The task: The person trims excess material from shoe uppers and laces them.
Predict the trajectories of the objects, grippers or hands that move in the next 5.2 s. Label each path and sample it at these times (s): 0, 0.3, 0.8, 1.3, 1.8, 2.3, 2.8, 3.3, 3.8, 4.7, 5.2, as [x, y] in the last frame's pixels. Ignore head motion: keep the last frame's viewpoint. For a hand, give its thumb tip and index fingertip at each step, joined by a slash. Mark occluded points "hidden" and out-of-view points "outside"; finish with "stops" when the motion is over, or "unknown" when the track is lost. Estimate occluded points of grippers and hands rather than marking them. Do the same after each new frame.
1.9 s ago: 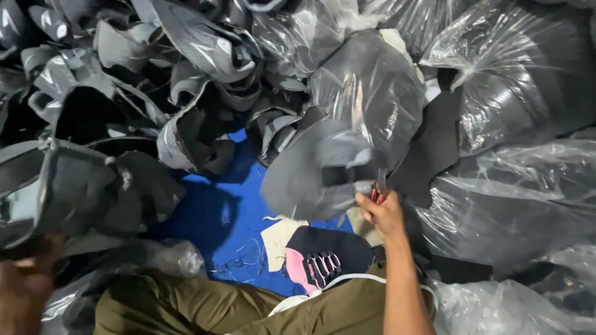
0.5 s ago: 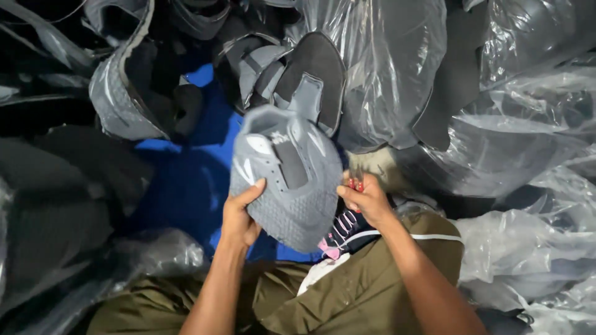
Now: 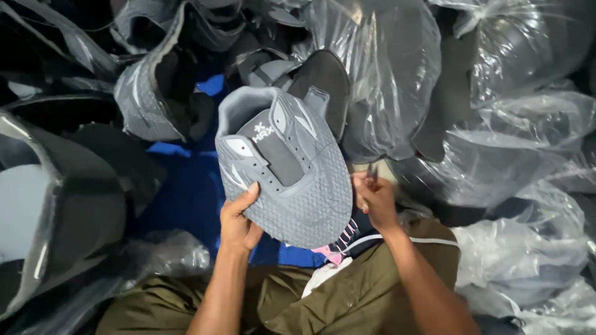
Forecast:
grey shoe upper: [284, 167] [286, 173] [296, 181] [280, 172] [294, 188] [297, 192] [282, 223] [284, 238] [288, 228] [288, 232] [286, 236]
red-handled thread snips: [370, 177] [371, 206] [359, 204] [460, 195] [346, 194] [354, 214] [318, 218] [314, 228] [315, 224] [319, 228] [305, 237]
left hand: [254, 189]/[259, 169] [260, 194]/[265, 173] [272, 198]/[275, 175] [249, 194]/[255, 172] [271, 207]/[278, 183] [278, 206]/[276, 177] [270, 227]/[267, 206] [278, 254]/[268, 235] [296, 235]/[293, 232] [266, 226]/[264, 230] [258, 256]/[261, 235]
right hand: [355, 187]/[352, 185] [342, 216]/[356, 187] [341, 203]/[347, 207] [448, 196]/[454, 185] [328, 208]/[334, 190] [338, 215]/[345, 213] [317, 226]/[316, 220] [306, 236]/[308, 235] [309, 233]/[310, 227] [313, 234]/[323, 222] [309, 251]/[304, 230]

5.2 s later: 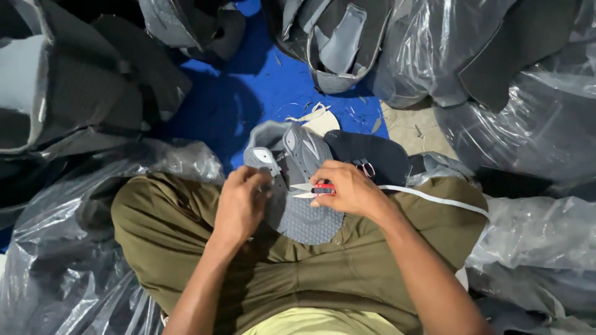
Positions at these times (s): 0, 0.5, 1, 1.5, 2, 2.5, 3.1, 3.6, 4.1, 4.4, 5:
grey shoe upper: [293, 184] [293, 184] [293, 181] [291, 177] [294, 189] [304, 163] [310, 141] [331, 143] [336, 143] [350, 150] [356, 145]
red-handled thread snips: [314, 190] [310, 193] [305, 190] [304, 185] [288, 173] [326, 146] [353, 116] [379, 117] [383, 125] [407, 123] [410, 109]
left hand: [260, 196]/[266, 177] [275, 196]/[277, 188] [279, 193]/[274, 192] [273, 189]/[273, 187] [250, 180]/[249, 183] [232, 178]/[234, 180] [296, 187]/[280, 169] [107, 178]/[91, 169] [325, 174]/[308, 145] [267, 161]/[257, 147] [356, 172]/[343, 166]
right hand: [314, 206]/[315, 184] [312, 207]/[310, 187] [309, 199]/[308, 186] [308, 193]/[309, 182] [281, 190]/[289, 179] [307, 164]/[319, 159] [340, 108]/[349, 105] [345, 133]/[367, 126] [349, 138]/[365, 131] [381, 129]/[385, 128] [360, 143]/[369, 136]

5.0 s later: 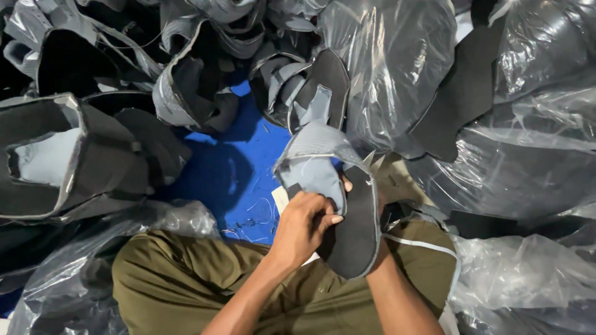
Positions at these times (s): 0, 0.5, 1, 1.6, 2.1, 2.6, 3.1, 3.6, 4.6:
grey shoe upper: [333, 197] [336, 210] [326, 214] [331, 210] [293, 196] [301, 178] [307, 176] [316, 183] [299, 218]
red-handled thread snips: [371, 167] [373, 175] [364, 181] [373, 173] [364, 173] [349, 151] [354, 161] [360, 158] [410, 215]
left hand: [337, 221]/[326, 215] [294, 196]/[280, 173] [285, 202]/[293, 180] [253, 208]/[232, 182] [254, 180]/[255, 177] [270, 173]/[264, 146] [287, 170]/[280, 147] [246, 148]/[253, 155] [273, 204]/[276, 158]
right hand: [334, 196]/[341, 190] [306, 207]/[316, 192] [300, 213]/[309, 186] [320, 193]/[315, 176] [346, 176]/[331, 169] [330, 164]/[337, 153] [336, 172]/[338, 161] [343, 166]/[347, 157] [359, 211]/[376, 192]

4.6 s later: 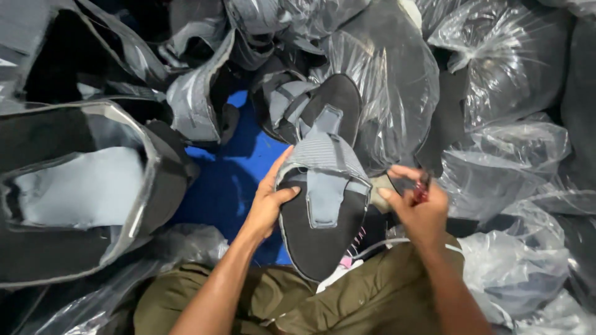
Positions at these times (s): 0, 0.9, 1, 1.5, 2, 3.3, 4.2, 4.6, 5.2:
grey shoe upper: [322, 203] [307, 185] [305, 189] [301, 184] [292, 192] [292, 187] [280, 160] [280, 161] [284, 164]
red-handled thread snips: [422, 188] [353, 164] [362, 160] [399, 181] [307, 179] [338, 153] [330, 172] [338, 164] [334, 169]
left hand: [296, 192]/[292, 149] [301, 199]/[285, 140] [297, 195]/[281, 142] [287, 187]/[276, 143] [294, 199]/[290, 147] [287, 189]/[283, 147] [272, 179]/[265, 146] [274, 181]/[266, 147] [276, 185]/[271, 150]
right hand: [379, 190]/[388, 174] [326, 165]/[324, 164] [338, 163]/[335, 167] [398, 187]/[402, 168] [303, 172]/[290, 159] [315, 154]/[315, 157] [326, 174]/[330, 176] [329, 166]/[340, 166] [319, 173]/[335, 167]

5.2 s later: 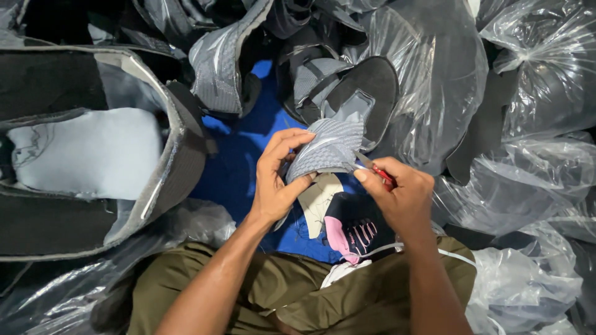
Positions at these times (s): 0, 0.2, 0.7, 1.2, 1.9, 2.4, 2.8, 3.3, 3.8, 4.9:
grey shoe upper: [323, 156] [323, 155] [326, 159] [324, 161] [323, 159] [310, 159] [308, 170] [307, 168] [303, 169] [320, 145]
red-handled thread snips: [374, 170] [374, 171] [371, 177] [366, 175] [357, 179] [371, 184] [351, 167] [358, 168] [375, 178] [385, 190]
left hand: [311, 178]/[312, 139] [312, 176]/[311, 139] [314, 179]/[315, 144] [312, 176]/[313, 145] [311, 176]/[310, 146] [298, 161]/[295, 136] [302, 161]/[304, 141] [300, 159]/[302, 140] [279, 144]/[285, 132] [281, 151]/[305, 151]
right hand: [358, 172]/[374, 167] [360, 173]/[376, 168] [353, 176]/[365, 170] [359, 172]/[362, 178] [346, 174]/[353, 179] [358, 183]/[356, 180] [326, 160]/[336, 149] [330, 162]/[338, 152] [350, 175]/[355, 179] [359, 191]/[374, 177]

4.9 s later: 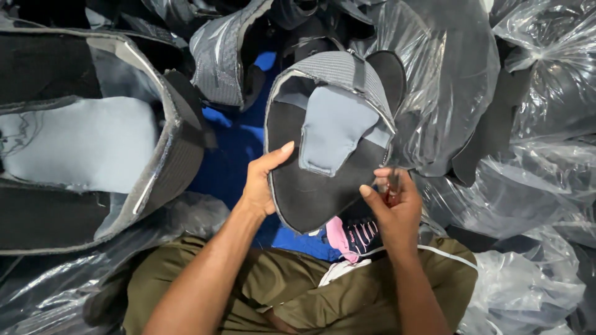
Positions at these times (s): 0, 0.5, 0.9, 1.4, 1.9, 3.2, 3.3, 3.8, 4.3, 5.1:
red-handled thread snips: [391, 189] [366, 190] [362, 187] [354, 182] [352, 181] [342, 176] [342, 176] [340, 175] [344, 187] [352, 177]
left hand: [287, 146]/[310, 147] [290, 150]/[311, 151] [294, 154]/[312, 144] [296, 154]/[317, 152] [289, 152]/[314, 157] [294, 151]/[316, 150] [293, 151]/[316, 154] [291, 148]/[314, 152] [292, 147]/[311, 143] [302, 158]/[308, 132]
right hand: [365, 189]/[380, 176] [356, 198]/[369, 175] [352, 194]/[368, 177] [343, 188]/[362, 174] [342, 184]/[357, 175] [329, 180]/[348, 170] [329, 179]/[347, 170] [328, 175]/[343, 169] [333, 192]/[346, 186] [344, 180]/[361, 172]

